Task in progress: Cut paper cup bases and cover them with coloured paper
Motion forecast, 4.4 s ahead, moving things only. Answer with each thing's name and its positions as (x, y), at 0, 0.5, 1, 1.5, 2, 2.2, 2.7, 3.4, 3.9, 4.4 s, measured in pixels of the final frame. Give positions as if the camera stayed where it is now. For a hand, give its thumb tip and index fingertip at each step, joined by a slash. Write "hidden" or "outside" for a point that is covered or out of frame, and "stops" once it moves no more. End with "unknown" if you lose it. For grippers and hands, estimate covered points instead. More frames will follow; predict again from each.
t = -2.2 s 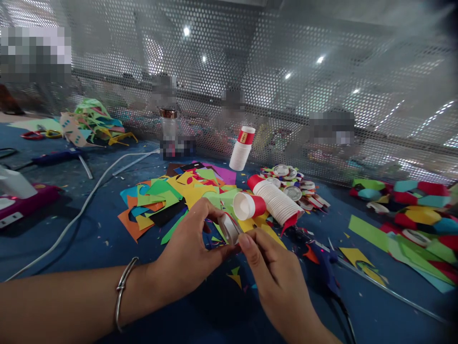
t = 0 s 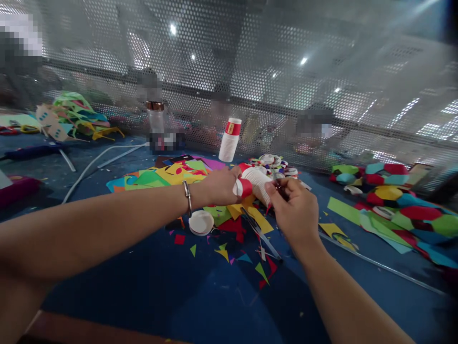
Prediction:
white paper cup base: (201, 223) (201, 223) (201, 223) (201, 223) (201, 223) (201, 223) (203, 222) (209, 219) (221, 215) (207, 200)
small metal scissors: (281, 187) (286, 182) (291, 181) (293, 184) (291, 185) (297, 185) (253, 197) (227, 205) (234, 201) (222, 205)
red and white bottomless paper cup: (243, 188) (219, 149) (241, 164) (240, 170) (245, 172) stops
left hand: (243, 203)/(242, 181) (227, 155)/(219, 145) (248, 152)/(242, 151) (246, 166)/(243, 164) (248, 167)/(247, 160) (230, 170)/(231, 168) (203, 227)/(196, 214) (207, 206)/(200, 207) (220, 224)/(224, 206) (211, 216)/(211, 190)
right hand: (267, 184)/(269, 189) (275, 179)/(276, 187) (280, 179)/(280, 184) (282, 183)/(284, 190) (280, 187)/(284, 191) (283, 184)/(287, 189) (245, 195)/(249, 199) (216, 212)/(221, 219) (225, 204)/(228, 211) (223, 204)/(220, 212)

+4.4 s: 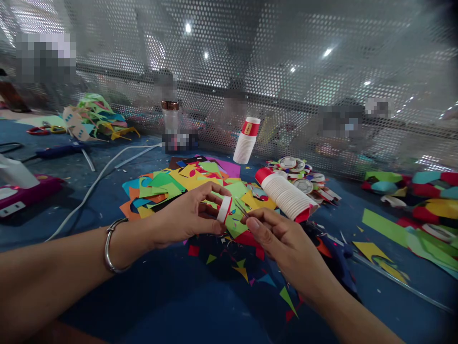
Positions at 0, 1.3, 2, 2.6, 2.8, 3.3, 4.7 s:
white paper cup base: (225, 210) (225, 211) (225, 212) (225, 211) (226, 213) (227, 213) (227, 261)
small metal scissors: (243, 219) (239, 226) (239, 227) (240, 225) (242, 226) (243, 227) (251, 237)
left hand: (231, 232)/(230, 199) (229, 233)/(231, 202) (228, 235)/(231, 202) (226, 233)/(232, 203) (226, 234)/(236, 205) (227, 232)/(238, 203) (226, 264)/(229, 269)
right hand: (246, 219)/(241, 226) (239, 230)/(244, 245) (238, 230)/(243, 247) (242, 227)/(243, 246) (243, 227)/(245, 247) (247, 224)/(254, 249) (237, 245)/(243, 256)

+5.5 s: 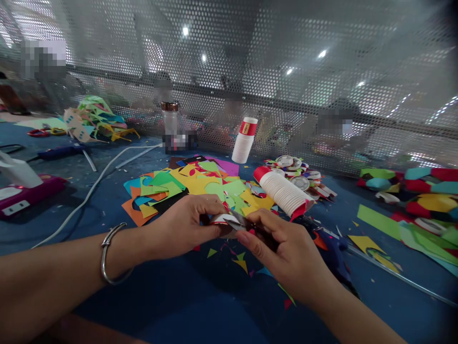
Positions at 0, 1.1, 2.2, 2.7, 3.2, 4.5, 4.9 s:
white paper cup base: (228, 225) (220, 233) (229, 237) (227, 254) (228, 254) (222, 207) (225, 210)
small metal scissors: (253, 227) (241, 219) (253, 225) (247, 233) (251, 235) (237, 223) (235, 227)
left hand: (231, 228)/(235, 234) (228, 239)/(228, 238) (239, 231)/(235, 232) (232, 223)/(235, 242) (232, 240)/(233, 240) (223, 227)/(231, 195) (226, 228)/(234, 200)
right hand: (239, 233)/(244, 235) (242, 225)/(251, 242) (237, 239)/(240, 232) (233, 243)/(236, 244) (235, 251)/(237, 248) (240, 225)/(243, 242) (237, 227)/(247, 248)

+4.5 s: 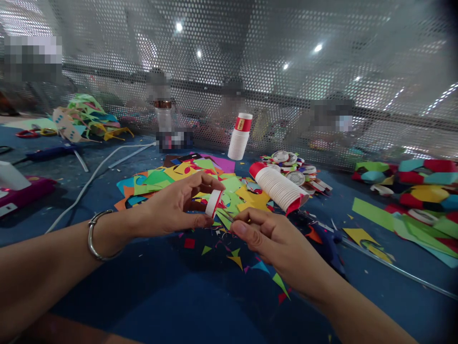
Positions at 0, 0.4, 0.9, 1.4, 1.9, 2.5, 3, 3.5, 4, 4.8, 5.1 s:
white paper cup base: (214, 204) (217, 207) (217, 208) (213, 202) (216, 207) (216, 207) (209, 214) (214, 235) (210, 241) (208, 243) (208, 246)
small metal scissors: (229, 220) (228, 224) (227, 226) (231, 220) (232, 218) (232, 220) (233, 211) (236, 225) (229, 230) (232, 223) (233, 224)
left hand: (215, 224)/(224, 191) (218, 225)/(226, 196) (219, 227)/(228, 197) (214, 219)/(224, 191) (212, 223)/(230, 198) (210, 223)/(231, 201) (218, 210)/(225, 214) (228, 239)/(227, 237) (224, 251)/(221, 250) (224, 255)/(217, 254) (227, 253)/(217, 254)
right hand: (232, 221)/(236, 238) (229, 223)/(240, 244) (229, 227)/(237, 248) (234, 220)/(243, 243) (235, 217)/(247, 241) (235, 221)/(244, 243) (234, 220)/(242, 234) (222, 234)/(228, 239) (218, 243)/(222, 253) (220, 237)/(227, 251) (221, 238)/(230, 251)

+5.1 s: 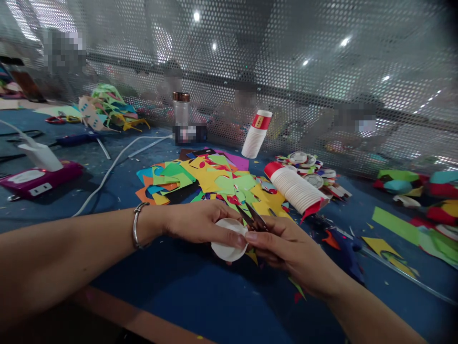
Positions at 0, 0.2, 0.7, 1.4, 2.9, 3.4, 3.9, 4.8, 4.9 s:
white paper cup base: (230, 240) (229, 245) (238, 219) (242, 214) (247, 214) (240, 218) (239, 217) (236, 223) (238, 221)
small metal scissors: (255, 221) (256, 223) (255, 204) (257, 209) (273, 221) (268, 219) (269, 198) (278, 194) (277, 194)
left hand: (249, 248)/(237, 249) (252, 252)/(240, 251) (253, 210)/(244, 220) (250, 210)/(249, 218) (250, 216)/(253, 223) (245, 216)/(241, 226) (253, 211)/(237, 222) (253, 217)/(240, 225) (253, 217)/(240, 224)
right hand: (244, 233)/(251, 247) (246, 238)/(252, 249) (258, 210)/(263, 232) (257, 217)/(258, 229) (260, 227)/(269, 239) (256, 223)/(268, 240) (269, 208)/(277, 228) (277, 203)/(285, 219) (276, 204)/(284, 220)

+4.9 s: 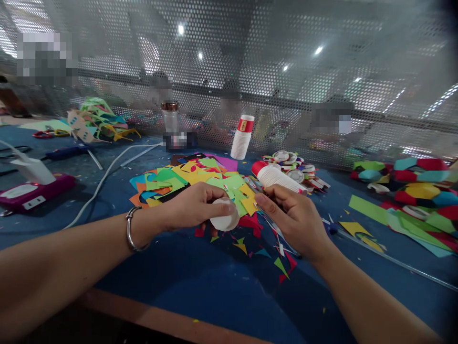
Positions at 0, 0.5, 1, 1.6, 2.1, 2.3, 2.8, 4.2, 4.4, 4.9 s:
white paper cup base: (225, 215) (222, 210) (221, 207) (220, 208) (220, 210) (220, 210) (219, 207) (226, 214) stops
left hand: (237, 209)/(227, 217) (233, 205)/(229, 211) (233, 202)/(226, 210) (231, 203)/(225, 210) (230, 205)/(224, 211) (231, 206)/(226, 213) (230, 203)/(224, 210) (236, 210)/(230, 215) stops

